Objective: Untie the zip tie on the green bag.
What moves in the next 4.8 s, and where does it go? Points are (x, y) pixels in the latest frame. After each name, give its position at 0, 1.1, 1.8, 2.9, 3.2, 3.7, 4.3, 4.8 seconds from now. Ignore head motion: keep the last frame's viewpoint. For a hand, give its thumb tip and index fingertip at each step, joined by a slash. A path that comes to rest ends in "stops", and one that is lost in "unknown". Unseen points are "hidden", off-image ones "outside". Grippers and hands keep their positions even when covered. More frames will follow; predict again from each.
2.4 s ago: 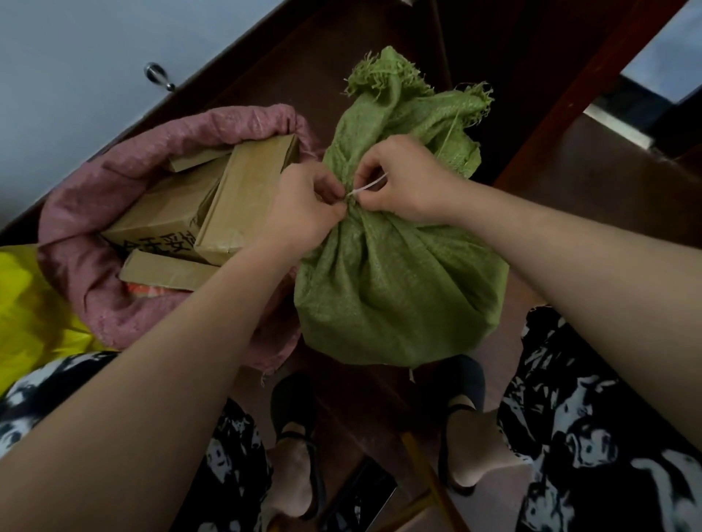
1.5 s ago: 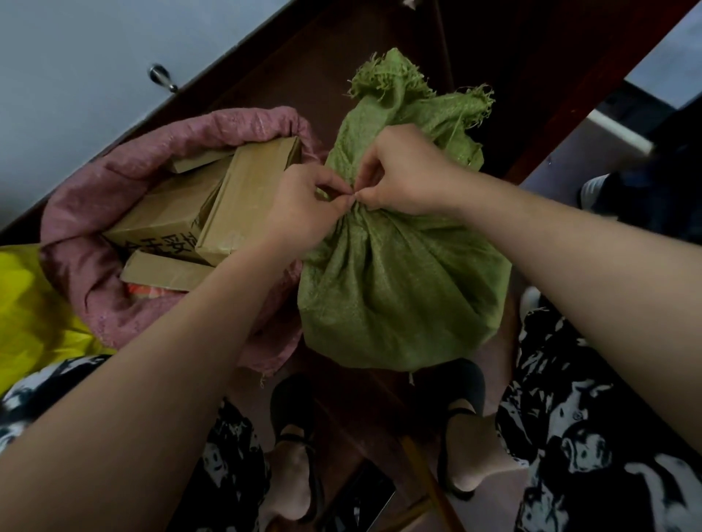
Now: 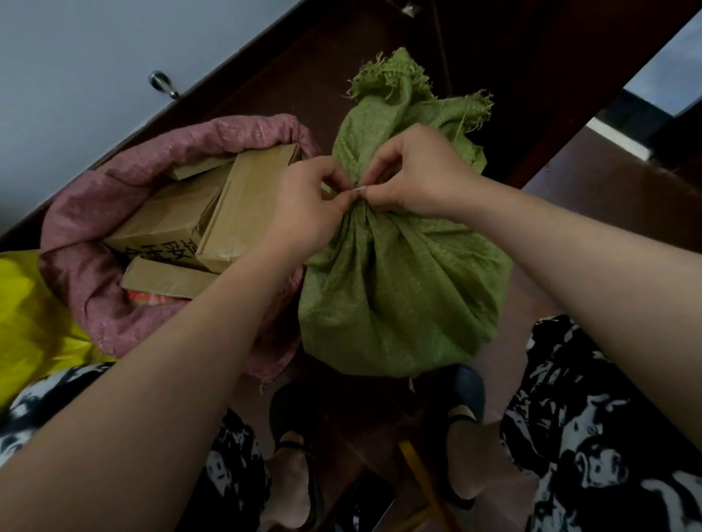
white zip tie: (359, 191) (365, 186) (364, 187) (355, 181) (366, 170) (299, 103) hidden hidden
left hand: (356, 192)/(352, 193) (350, 186)/(350, 183) (347, 185)/(349, 183) (341, 172)/(332, 171) (360, 189)/(337, 168) (270, 153)/(284, 127) unknown
right hand: (362, 195)/(361, 189) (358, 188)/(359, 188) (357, 195)/(359, 186) (360, 173)/(365, 173) (355, 132)/(364, 136) (314, 14)/(319, 22) unknown

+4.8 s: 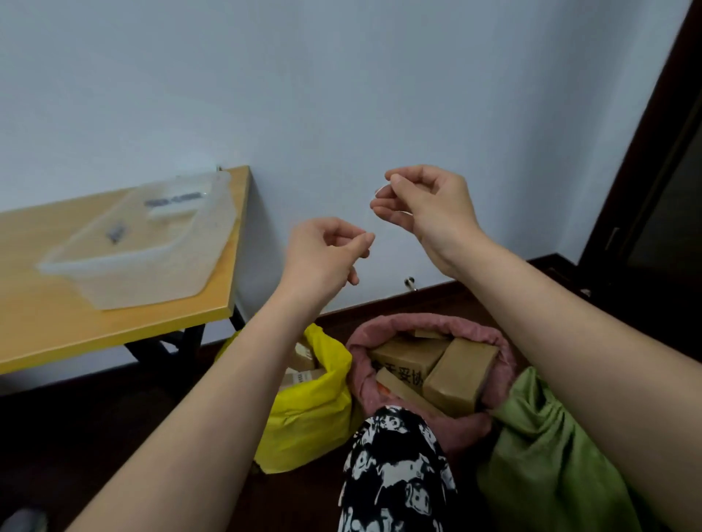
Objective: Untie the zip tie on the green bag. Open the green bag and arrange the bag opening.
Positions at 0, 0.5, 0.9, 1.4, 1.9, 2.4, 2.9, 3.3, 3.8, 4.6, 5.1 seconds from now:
green woven bag: (548, 466) (548, 466) (548, 466) (548, 466) (548, 466) (548, 466) (564, 469) (566, 462) (567, 443) (561, 430) (551, 434)
white zip tie: (376, 197) (171, 146) hidden hidden hidden hidden hidden hidden hidden hidden hidden
left hand: (369, 231)/(363, 240) (172, 194)/(183, 204) (120, 149)/(104, 147) (321, 189)/(326, 184) (476, 299)/(482, 298) (509, 359)/(510, 358) (532, 342)/(530, 353) (515, 371)/(524, 357) (506, 366)/(525, 348) (524, 363)/(485, 333) (503, 331)/(513, 332)
right hand: (396, 179)/(387, 180) (307, 185)/(293, 175) (289, 196)/(271, 191) (413, 222)/(398, 215) (543, 308)/(532, 303) (585, 371)/(591, 354) (555, 372)/(556, 366) (570, 365)/(560, 367) (601, 386)/(589, 368) (621, 349)/(600, 353) (620, 373)/(637, 329)

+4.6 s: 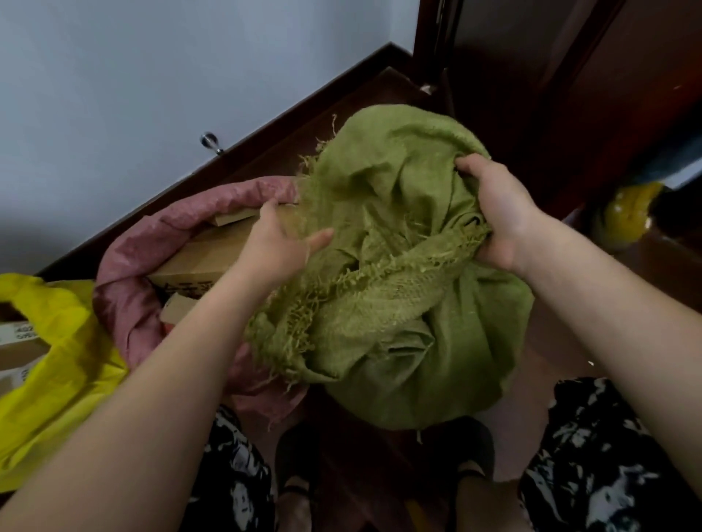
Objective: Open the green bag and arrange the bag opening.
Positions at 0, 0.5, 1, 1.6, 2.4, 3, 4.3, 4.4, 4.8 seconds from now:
green woven bag: (404, 280) (393, 292) (382, 298) (398, 310) (398, 311) (416, 308) (447, 314) (438, 312) (445, 313)
left hand: (333, 228)/(278, 196) (286, 189)/(299, 186) (267, 235)/(279, 244) (376, 294)/(365, 211) (365, 262)/(316, 297) (390, 239)/(387, 222) (394, 173)/(410, 174) (383, 183)/(388, 170) (440, 231)/(411, 219)
right hand: (449, 161)/(425, 176) (451, 197)/(469, 118) (472, 202)/(481, 179) (452, 265)/(427, 207) (456, 310)/(439, 264) (401, 258)/(414, 187) (460, 229)/(445, 203) (475, 198)/(466, 201) (494, 172)/(493, 156)

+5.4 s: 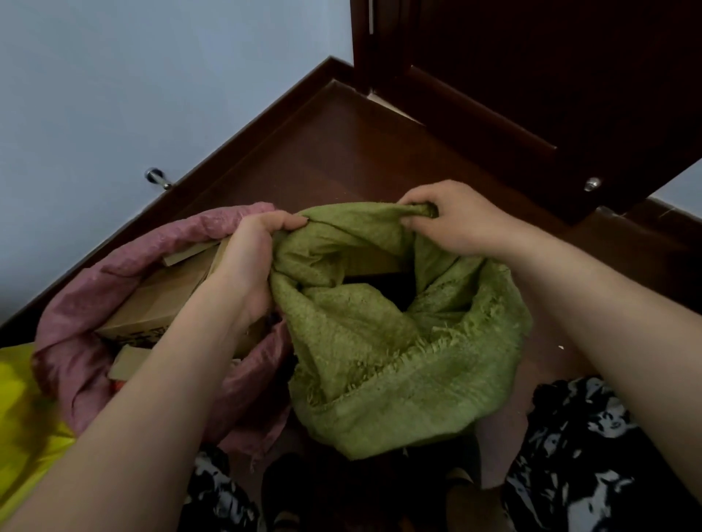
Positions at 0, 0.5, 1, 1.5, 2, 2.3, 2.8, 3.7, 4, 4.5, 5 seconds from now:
green woven bag: (395, 335) (396, 347) (391, 330) (394, 334) (396, 332) (377, 336) (369, 329) (378, 326) (370, 327) (378, 328) (370, 339)
left hand: (308, 229)/(325, 222) (382, 252)/(383, 231) (331, 230)/(343, 224) (321, 264)/(274, 252) (282, 315)/(295, 309) (239, 261)/(267, 246) (233, 213)/(270, 207) (294, 222)/(310, 219) (285, 195)/(300, 233) (292, 218)/(312, 229) (277, 265)/(280, 267)
right hand: (398, 219)/(389, 217) (366, 232)/(367, 205) (436, 254)/(438, 209) (423, 215)/(423, 228) (470, 217)/(460, 198) (460, 227)/(465, 204) (349, 226)/(355, 237) (354, 224)/(345, 182) (368, 214)/(376, 234) (366, 201)/(380, 187) (392, 212)/(384, 225)

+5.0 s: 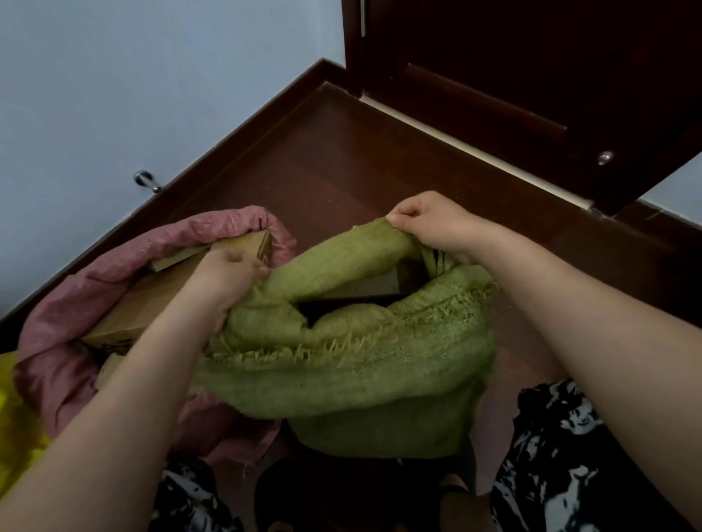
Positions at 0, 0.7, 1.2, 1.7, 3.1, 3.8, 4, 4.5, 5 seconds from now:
green woven bag: (362, 346) (365, 340) (370, 335) (361, 340) (371, 353) (380, 362) (382, 356) (379, 355) (371, 354)
left hand: (267, 271)/(270, 273) (301, 238)/(311, 241) (296, 244)/(310, 238) (304, 234)/(313, 242) (272, 248)/(277, 261) (322, 356)/(325, 355) (302, 367)/(303, 341) (296, 400)/(292, 352) (293, 357)/(305, 338)
right hand: (384, 216)/(376, 230) (428, 273)/(409, 208) (386, 237)/(390, 244) (422, 225)/(420, 212) (340, 345)/(333, 311) (376, 360)/(393, 361) (385, 316)/(430, 310) (490, 290)/(450, 291) (461, 301)/(452, 296)

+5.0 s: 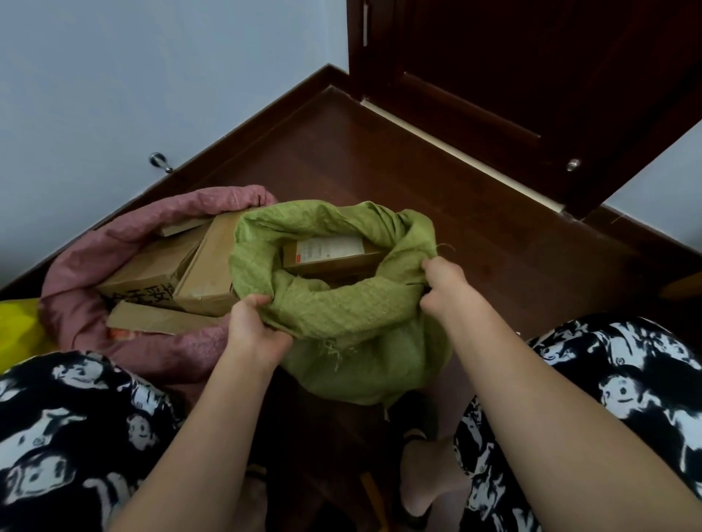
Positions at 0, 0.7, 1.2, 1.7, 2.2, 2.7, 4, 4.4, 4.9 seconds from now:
green woven bag: (342, 302) (349, 308) (330, 307) (326, 310) (334, 313) (340, 313) (341, 311) (341, 312) (336, 306)
left hand: (276, 295)/(288, 285) (325, 330)/(314, 317) (236, 316)/(254, 296) (240, 287)/(264, 311) (256, 303)/(265, 304) (261, 286)/(283, 306) (252, 308)/(247, 317) (246, 326)/(265, 319) (261, 294)/(232, 301)
right hand: (420, 263)/(414, 260) (408, 227)/(382, 250) (398, 286)/(392, 274) (423, 258)/(385, 259) (400, 277)/(376, 289) (369, 262)/(404, 276) (419, 272)/(415, 273) (435, 280)/(419, 274) (400, 263)/(421, 249)

